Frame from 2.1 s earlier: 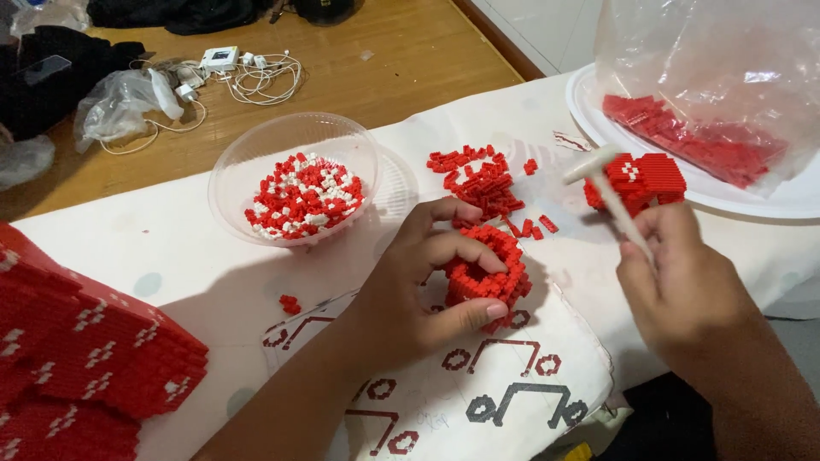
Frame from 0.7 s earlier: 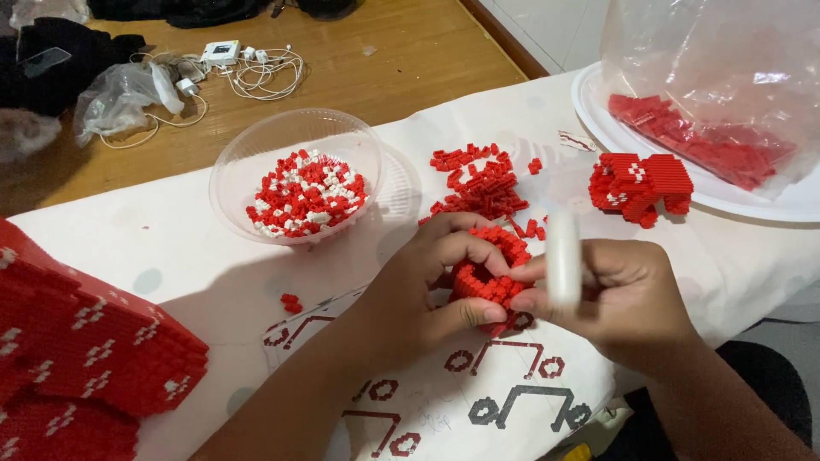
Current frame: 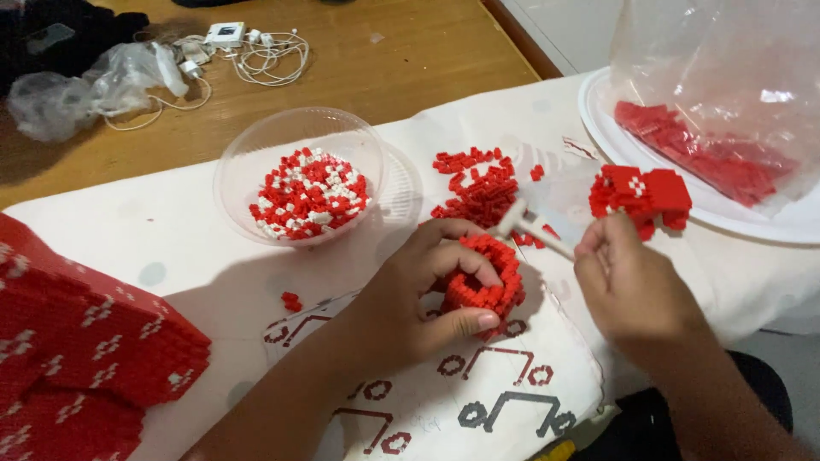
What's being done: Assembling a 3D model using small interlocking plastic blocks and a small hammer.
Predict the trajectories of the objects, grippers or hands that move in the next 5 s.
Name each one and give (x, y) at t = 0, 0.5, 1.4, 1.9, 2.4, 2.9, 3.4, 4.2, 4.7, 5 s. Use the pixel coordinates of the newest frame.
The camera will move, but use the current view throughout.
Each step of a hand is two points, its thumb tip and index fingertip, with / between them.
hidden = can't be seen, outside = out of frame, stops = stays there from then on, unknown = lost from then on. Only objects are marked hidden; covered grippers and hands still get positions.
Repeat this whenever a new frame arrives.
small white hammer: (543, 238) (526, 215) stops
hollow round red block model: (486, 279) (478, 261) (489, 293) (495, 304) (495, 306) (491, 305) stops
left hand: (491, 322)/(489, 290) (489, 310)/(484, 275) (491, 351)/(495, 248) (493, 364)/(509, 265) (488, 364)/(507, 281) (484, 360)/(508, 279) (488, 359)/(501, 284) stops
right hand: (584, 254)/(586, 263) (501, 306)/(486, 267) (507, 315)/(502, 311) (511, 332)/(519, 334) (507, 337)/(518, 337) (514, 338)/(531, 342) (503, 334)/(508, 326) (513, 332)/(498, 307) (506, 327)/(509, 321) (512, 328)/(506, 310)

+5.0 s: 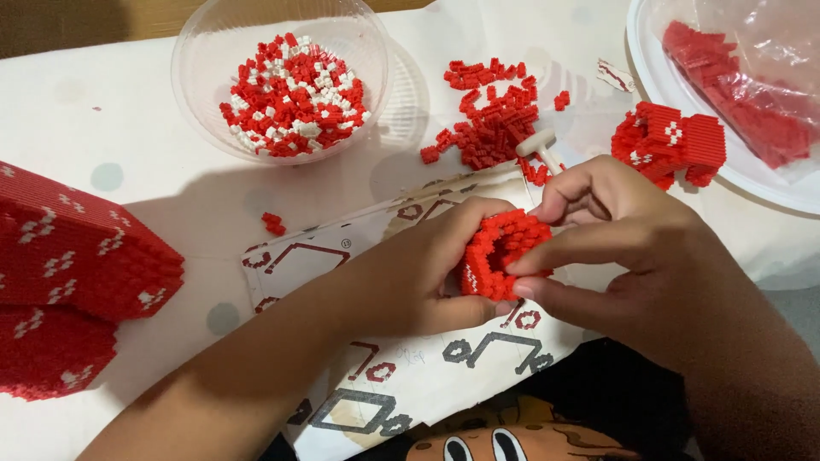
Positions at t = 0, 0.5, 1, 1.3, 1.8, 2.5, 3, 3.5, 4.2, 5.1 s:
left hand: (491, 309)/(516, 235) (495, 310)/(516, 227) (492, 312)/(517, 229) (498, 313)/(517, 229) (507, 312)/(518, 236) (511, 314)/(516, 238) (510, 307)/(518, 232) (506, 308)/(514, 236) (509, 310)/(509, 244) (504, 317)/(516, 236)
right hand: (521, 287)/(518, 268) (520, 288)/(511, 270) (520, 294)/(531, 288) (520, 289)/(528, 284) (521, 289)/(528, 281) (526, 280)/(531, 281) (525, 281)/(537, 287) (526, 287)/(527, 278) (522, 285)/(531, 276) (518, 295)/(534, 300)

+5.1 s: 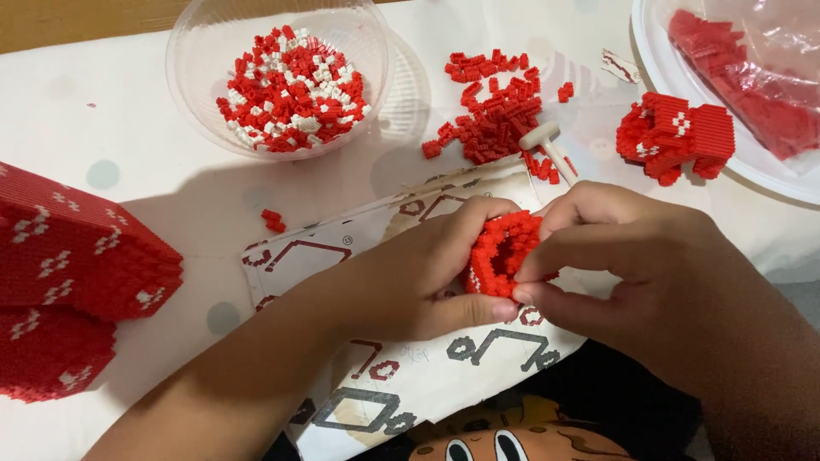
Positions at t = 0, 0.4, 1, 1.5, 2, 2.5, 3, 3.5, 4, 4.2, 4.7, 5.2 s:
right hand: (523, 293)/(538, 298) (531, 288)/(525, 285) (525, 285)/(540, 289) (528, 278)/(527, 280) (528, 285)/(532, 282) (522, 283)/(530, 288) (519, 287)/(520, 281) stops

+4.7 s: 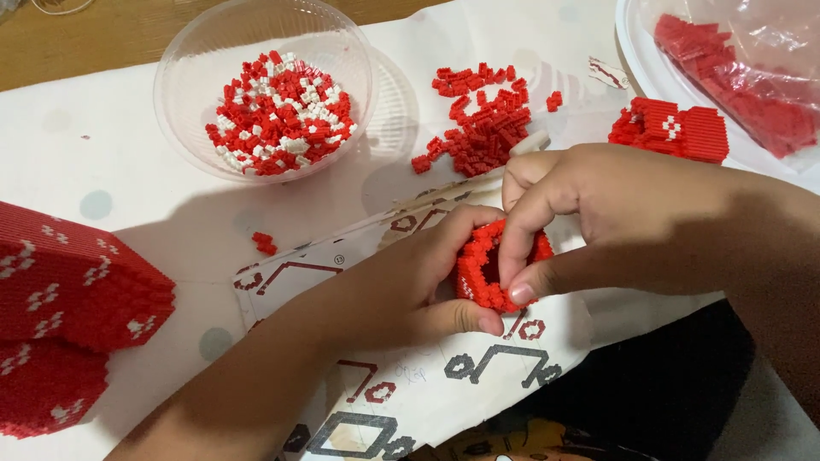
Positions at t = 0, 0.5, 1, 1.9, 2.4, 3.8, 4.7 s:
small white hammer: (530, 145) (530, 145) (530, 145) (530, 145) hidden (570, 187) (564, 253)
hollow round red block model: (498, 264) (497, 263) (499, 264) (501, 264) (502, 257) (500, 241) (490, 239)
left hand: (501, 330)/(504, 246) (502, 326)/(504, 246) (502, 326)/(504, 249) (506, 323)/(504, 251) (504, 320)/(506, 205) (510, 305)/(512, 247) (508, 294)/(488, 248)
right hand: (506, 300)/(513, 299) (510, 300)/(514, 298) (509, 297)/(520, 305) (517, 302)/(522, 305) (510, 296)/(512, 298) (577, 226)/(602, 184) (590, 295)/(598, 265)

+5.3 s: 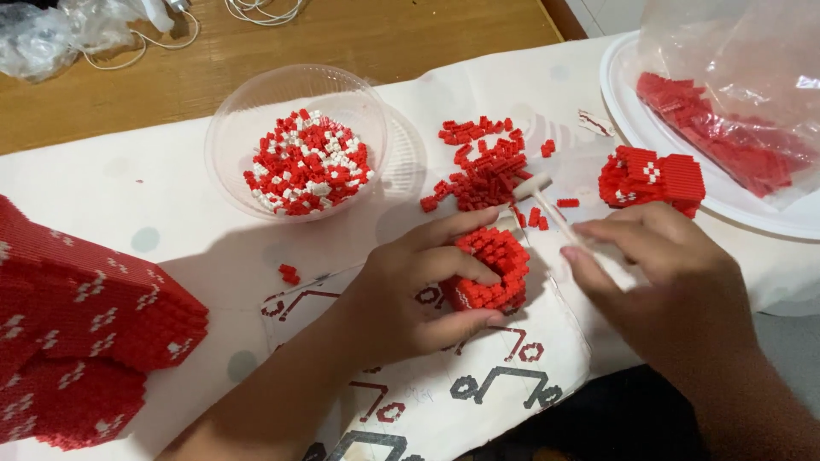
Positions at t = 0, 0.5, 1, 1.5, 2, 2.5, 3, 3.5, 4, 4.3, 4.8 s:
small white hammer: (564, 225) (528, 203) stops
hollow round red block model: (488, 270) (496, 282) (496, 287) (494, 288) (491, 284) (489, 283) (487, 283) (490, 283) (487, 279) (485, 280) (489, 287)
left hand: (500, 324)/(487, 286) (502, 330)/(497, 297) (502, 337)/(492, 300) (503, 336)/(490, 300) (497, 335)/(486, 298) (497, 336)/(485, 298) (496, 345)/(478, 298) (491, 344)/(479, 297) (477, 327)/(472, 295) (494, 323)/(468, 293) (496, 325)/(472, 299)
right hand: (573, 249)/(581, 226) (510, 317)/(519, 314) (515, 326)/(514, 322) (514, 320)/(509, 319) (513, 318)/(508, 317) (514, 317)/(510, 316) (511, 314)/(513, 312) (510, 316)/(512, 316) (517, 310)/(509, 304) (511, 305)/(509, 299) (515, 310)/(513, 306)

